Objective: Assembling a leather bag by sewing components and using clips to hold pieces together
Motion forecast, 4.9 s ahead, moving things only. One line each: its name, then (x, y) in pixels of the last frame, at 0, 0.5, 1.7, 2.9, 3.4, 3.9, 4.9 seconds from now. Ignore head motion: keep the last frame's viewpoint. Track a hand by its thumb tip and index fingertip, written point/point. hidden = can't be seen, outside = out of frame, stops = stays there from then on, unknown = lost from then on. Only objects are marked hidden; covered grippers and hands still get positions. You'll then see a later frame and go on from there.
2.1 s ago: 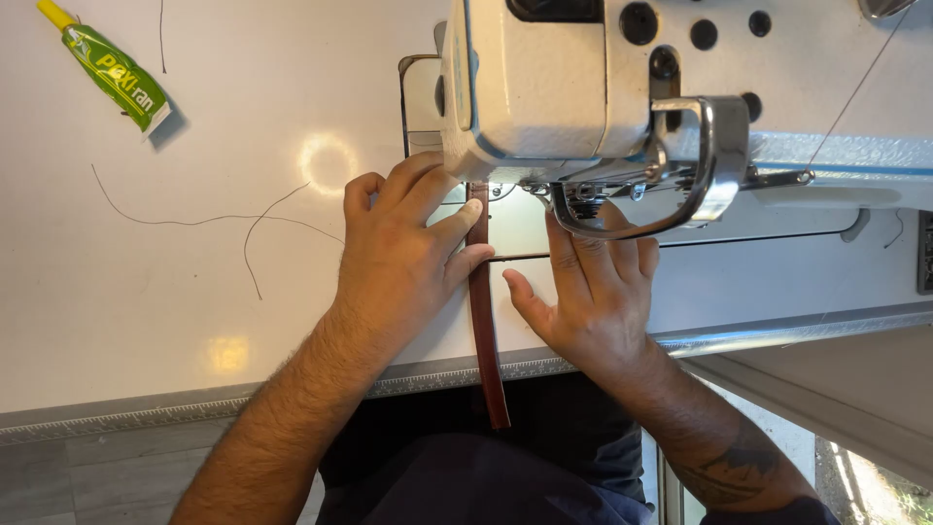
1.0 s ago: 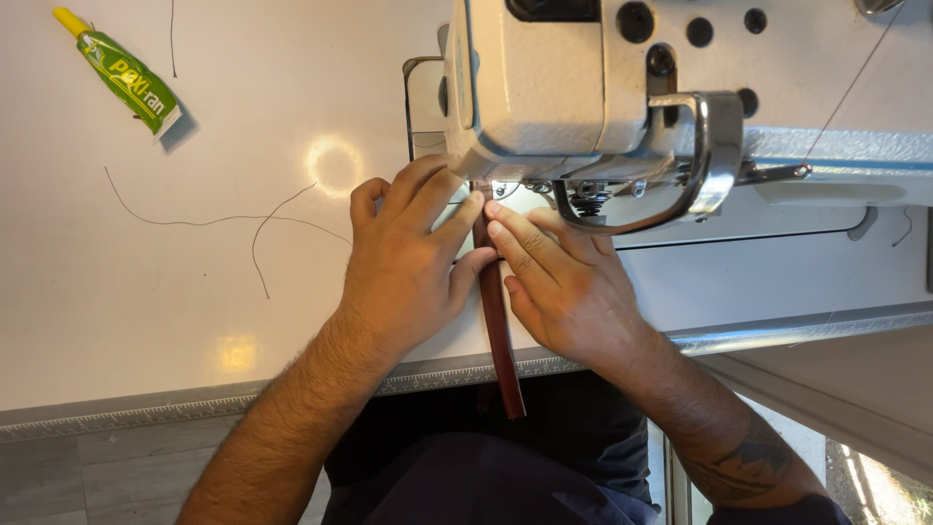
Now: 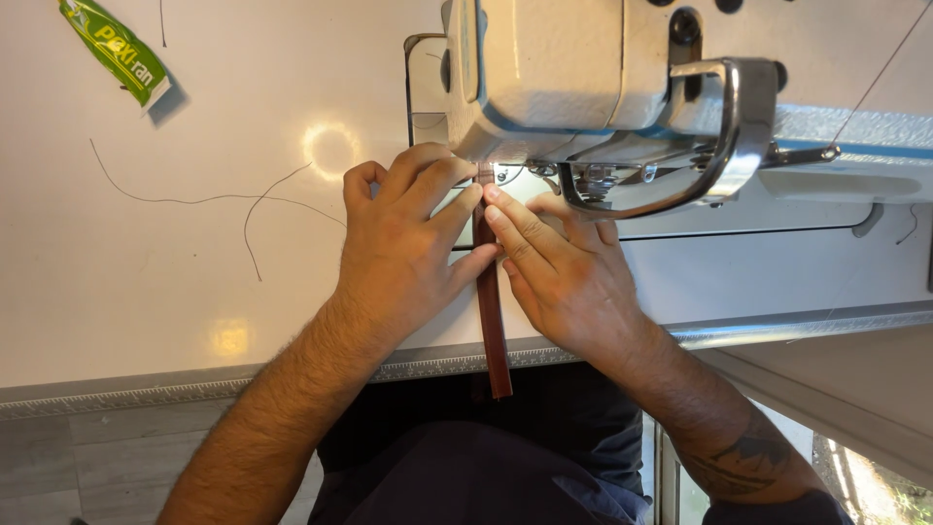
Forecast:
brown leather strap: (488, 280) (486, 273) (489, 246) (485, 231) (484, 222) (482, 213) (483, 181)
left hand: (493, 243)/(479, 191) (504, 255)/(481, 200) (510, 245)/(477, 203) (499, 219)/(476, 197) (489, 229)/(473, 216) (482, 223)/(462, 245) (485, 215)/(470, 224)
right hand: (504, 248)/(489, 206) (505, 245)/(492, 212) (525, 239)/(492, 200) (520, 241)/(490, 213) (508, 237)/(488, 187) (506, 240)/(487, 198) (517, 240)/(489, 205)

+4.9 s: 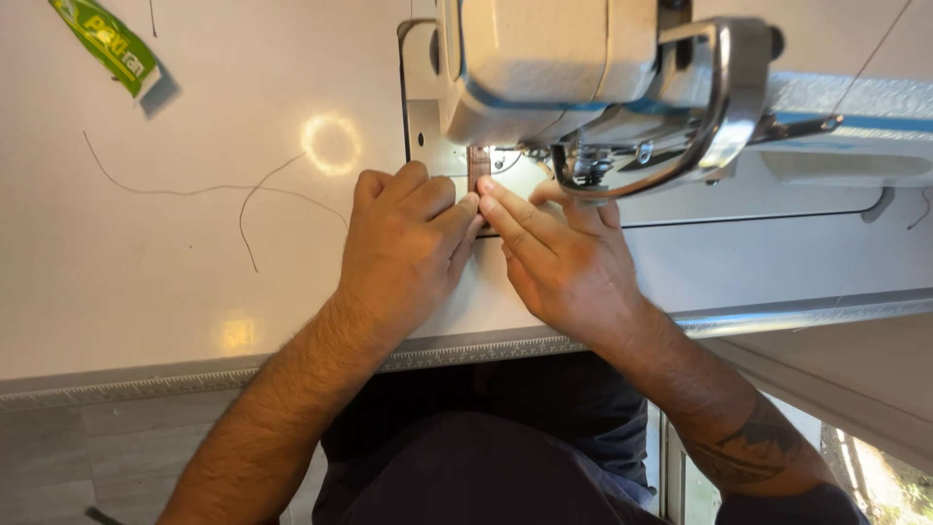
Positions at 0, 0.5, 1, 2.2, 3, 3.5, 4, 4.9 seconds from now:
brown leather strap: (478, 171) (474, 167) (478, 161) hidden hidden outside (264, 130) (168, 293)
black thread snips: hidden hidden hidden hidden (665, 147) (665, 147) (665, 147) (632, 164)
left hand: (481, 205)/(466, 215) (481, 211)/(473, 192) (478, 198)/(471, 185) (479, 185)/(466, 156) (419, 160)/(413, 58) (428, 80)/(465, 50) (413, 163)/(396, 160) (311, 295)/(302, 299)
right hand: (514, 230)/(484, 195) (503, 233)/(484, 178) (503, 235)/(485, 191) (519, 238)/(546, 186) (926, 403)/outside unknown

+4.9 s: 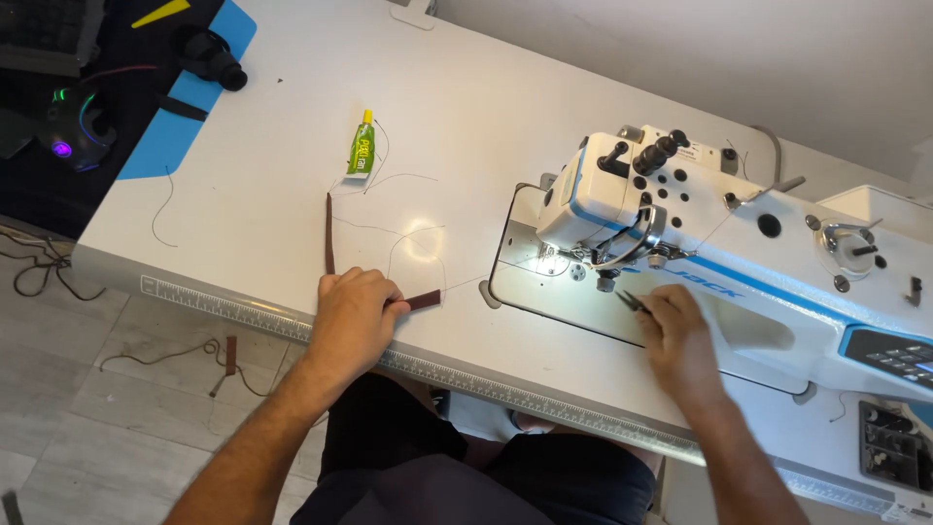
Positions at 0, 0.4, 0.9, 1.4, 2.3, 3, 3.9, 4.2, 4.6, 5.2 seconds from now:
brown leather strap: (331, 268) (285, 288) (278, 305) (440, 333) (493, 406) (488, 413) (501, 412) (488, 429) (490, 419) (474, 383)
black thread snips: (636, 303) (452, 370) (447, 343) (572, 367) (553, 432) (543, 427) (555, 412) (551, 418) (547, 429) (592, 400)
left hand: (407, 306)/(399, 308) (369, 327)/(361, 331) (377, 348)/(364, 347) (365, 316)/(352, 318) (503, 415)/(488, 319) (504, 424)/(501, 341) (507, 420)/(503, 338) (518, 459)/(525, 366) (472, 404)/(487, 379) (475, 393)/(472, 400)
right hand: (636, 313)/(639, 304) (457, 339)/(417, 359) (450, 319)/(432, 342) (536, 363)/(535, 366) (549, 434)/(524, 415) (526, 425)/(516, 423) (543, 425)/(525, 403) (519, 422)/(522, 412) (496, 433)/(500, 415) (550, 395)/(550, 406)

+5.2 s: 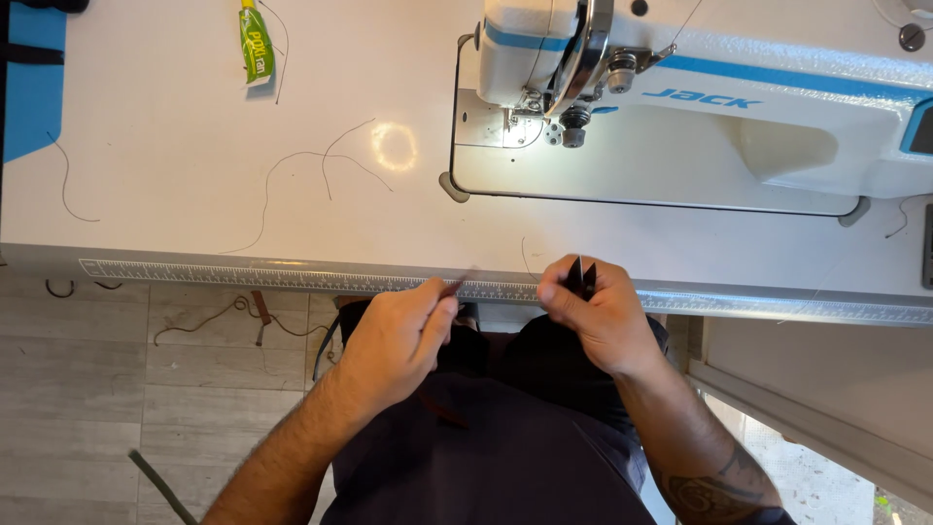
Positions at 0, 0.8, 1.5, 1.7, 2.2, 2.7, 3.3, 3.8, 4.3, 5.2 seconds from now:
brown leather strap: (449, 292) (469, 299) (477, 308) (481, 311) (400, 289) (408, 301) (419, 299) (424, 290) (443, 296) (431, 305)
black thread snips: (580, 280) (515, 289) (511, 289) (506, 289) (654, 189) (674, 191) stops
left hand: (450, 302)/(453, 309) (469, 310)/(467, 361) (474, 322)/(472, 366) (480, 322)/(473, 368) (376, 236)/(437, 246) (371, 232)/(384, 211) (405, 294)/(432, 280) (449, 295)/(433, 243) (299, 292)/(300, 263) (338, 237)/(345, 208)
right hand: (538, 284)/(542, 295) (494, 300)/(506, 271) (494, 296)/(507, 272) (498, 295)/(507, 282) (620, 203)/(637, 172) (442, 348)/(444, 374) (443, 342)/(451, 371) (451, 348)/(447, 372) (461, 343)/(459, 369) (520, 340)/(516, 333)

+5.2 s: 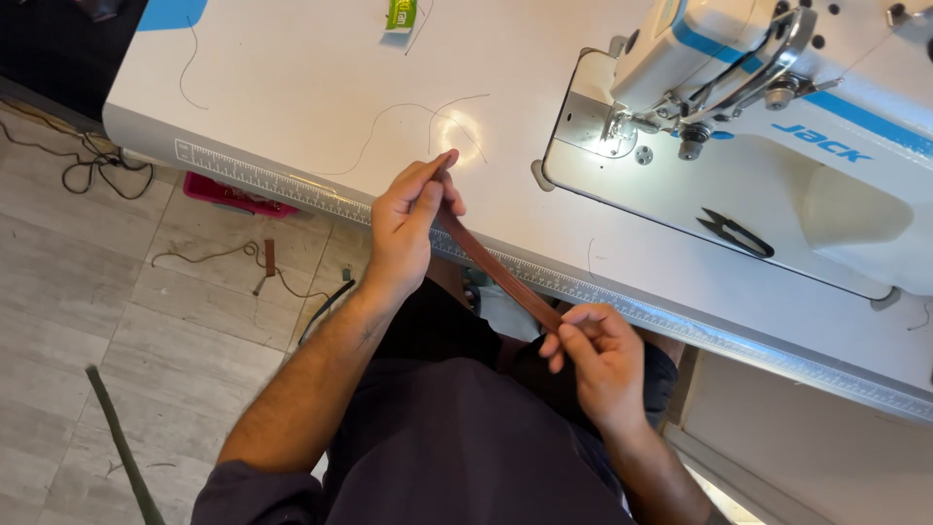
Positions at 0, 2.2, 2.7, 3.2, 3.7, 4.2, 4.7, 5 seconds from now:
brown leather strap: (497, 268) outside outside outside outside outside outside outside
right hand: (565, 327)/(564, 319) outside outside outside unknown

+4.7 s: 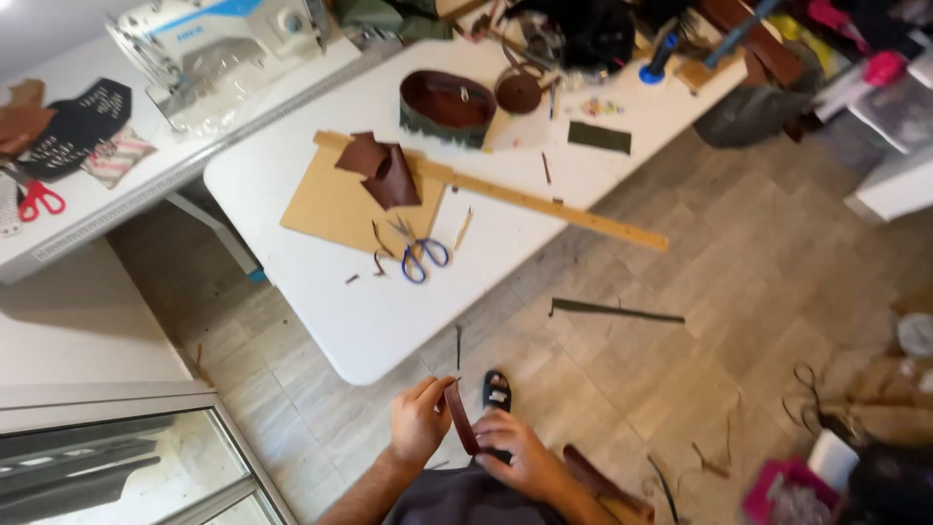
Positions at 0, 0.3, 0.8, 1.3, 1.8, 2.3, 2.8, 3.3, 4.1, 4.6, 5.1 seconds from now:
brown leather strap: (461, 417) (531, 310) (607, 236) (602, 186) (606, 132) (618, 144) (559, 133) (545, 135) (568, 109) (569, 137) (587, 129)
green and brown leather bag: (446, 109) (446, 109) (446, 109) (450, 110) (490, 78) (498, 76) (493, 88) (485, 115) (510, 99) (517, 140) (529, 108)
left hand: (452, 386)/(454, 380) (510, 298)/(517, 287) (449, 156)/(438, 144) (402, 117)/(402, 122) (449, 96)/(441, 80) (466, 95)/(448, 70) (447, 88)/(440, 84) (455, 120)/(440, 88) (458, 86)/(451, 74) (488, 99)/(477, 73) (492, 114)/(487, 93)
right hand: (470, 454)/(470, 453) (540, 325)/(533, 327) (614, 248)/(608, 257) (611, 192)/(608, 198) (617, 138)/(612, 145) (627, 153)/(623, 153) (554, 133)/(558, 142) (536, 141)/(544, 142) (557, 122)/(568, 120) (555, 147)/(564, 147) (588, 129)/(585, 140)

